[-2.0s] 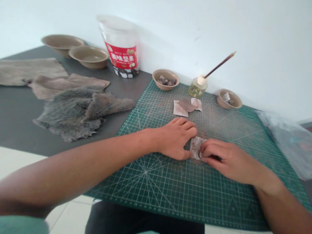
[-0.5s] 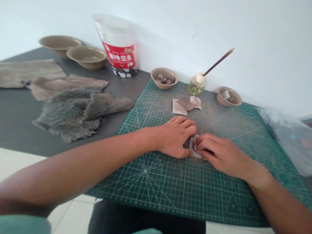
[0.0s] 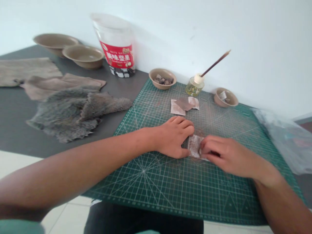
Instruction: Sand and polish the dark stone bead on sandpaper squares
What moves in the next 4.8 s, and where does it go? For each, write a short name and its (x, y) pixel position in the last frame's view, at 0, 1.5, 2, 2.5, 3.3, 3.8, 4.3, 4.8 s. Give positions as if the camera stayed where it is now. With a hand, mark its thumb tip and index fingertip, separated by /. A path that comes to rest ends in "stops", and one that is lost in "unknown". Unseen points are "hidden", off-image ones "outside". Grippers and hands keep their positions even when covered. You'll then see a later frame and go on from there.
dark stone bead: (200, 151) (196, 145) (195, 154) (201, 153) (203, 141) (198, 137) (196, 151) (202, 148)
right hand: (200, 152)/(201, 155) (203, 147)/(202, 150) (201, 152)/(202, 156) (203, 152)/(204, 156) (202, 149)/(204, 151) (203, 144)/(204, 147) (202, 150)/(202, 154) (202, 150)/(203, 154)

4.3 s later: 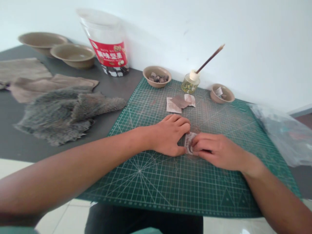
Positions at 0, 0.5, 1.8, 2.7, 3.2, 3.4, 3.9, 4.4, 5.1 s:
dark stone bead: (192, 148) (198, 144) (191, 140) (197, 133) (190, 144) (195, 150) (198, 149) (198, 132) (192, 152)
right hand: (198, 146)/(198, 150) (197, 146)/(199, 151) (198, 143)/(199, 147) (200, 141)/(199, 144) (199, 145)/(198, 149) (199, 147)/(200, 151) (198, 151)/(200, 156) (200, 142)/(199, 144) (199, 149)/(199, 153)

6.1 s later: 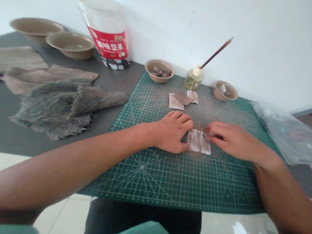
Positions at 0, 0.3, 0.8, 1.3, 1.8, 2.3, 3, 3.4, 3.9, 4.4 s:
dark stone bead: (205, 135) (202, 141) (230, 133) (215, 131) (196, 139) (201, 130) (200, 144) (199, 145) (197, 135) (197, 143)
right hand: (205, 143)/(206, 146) (205, 147)/(205, 151) (235, 135)/(225, 124) (218, 134)/(213, 126) (200, 143)/(195, 143) (204, 139)/(202, 140) (204, 148)/(204, 153) (202, 149)/(201, 153) (203, 143)/(200, 144) (204, 143)/(201, 145)

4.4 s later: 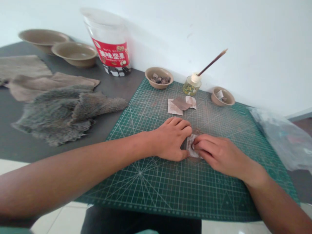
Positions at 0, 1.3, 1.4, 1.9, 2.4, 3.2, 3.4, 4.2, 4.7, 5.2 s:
dark stone bead: (194, 146) (199, 141) (195, 150) (197, 152) (203, 139) (199, 137) (196, 134) (195, 136) (194, 139) (192, 143)

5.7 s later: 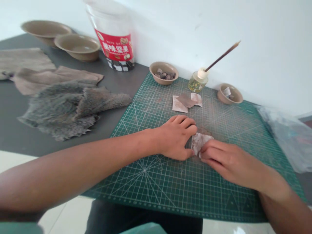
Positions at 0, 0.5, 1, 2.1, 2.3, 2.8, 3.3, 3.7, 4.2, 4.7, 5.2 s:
dark stone bead: (200, 154) (202, 151) (206, 135) (219, 131) (220, 132) (219, 135) (221, 138) (221, 136) (217, 136) (220, 133) (221, 130)
left hand: (193, 152)/(192, 135) (192, 151)/(192, 134) (192, 150)/(192, 133) (217, 138)/(218, 125) (217, 141)/(224, 127) (222, 142)/(218, 138) (223, 138)/(232, 133) (219, 138)/(231, 135) (220, 131)/(220, 133) (216, 134)/(228, 130) (213, 135)/(222, 138)
right hand: (206, 150)/(204, 154) (204, 149)/(204, 153) (206, 143)/(207, 148) (228, 134)/(223, 126) (228, 136)/(228, 129) (223, 137)/(214, 128) (225, 137)/(215, 128) (225, 137)/(218, 135) (221, 136)/(213, 135) (225, 133)/(224, 136) (226, 130)/(225, 137)

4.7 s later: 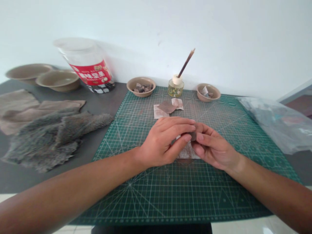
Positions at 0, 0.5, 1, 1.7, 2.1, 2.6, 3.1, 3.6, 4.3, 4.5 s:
dark stone bead: (193, 136) (193, 133) (188, 143) (182, 143) (179, 142) (185, 142) (185, 140) (188, 150) (190, 138) (183, 151)
left hand: (188, 138)/(197, 133) (186, 139)/(194, 141) (178, 151)/(182, 137) (177, 153)/(181, 140) (177, 154)/(183, 141) (177, 155)/(183, 141) (177, 155)/(180, 140) (177, 154)/(181, 138) (177, 156)/(181, 137) (177, 157)/(180, 138)
right hand: (196, 135)/(199, 138) (197, 133)/(200, 139) (187, 147)/(188, 143) (185, 152)/(180, 147) (185, 154)/(180, 148) (186, 150)/(185, 150) (189, 144)/(188, 146) (189, 149)/(192, 152) (191, 144)/(191, 148) (190, 150)/(190, 152)

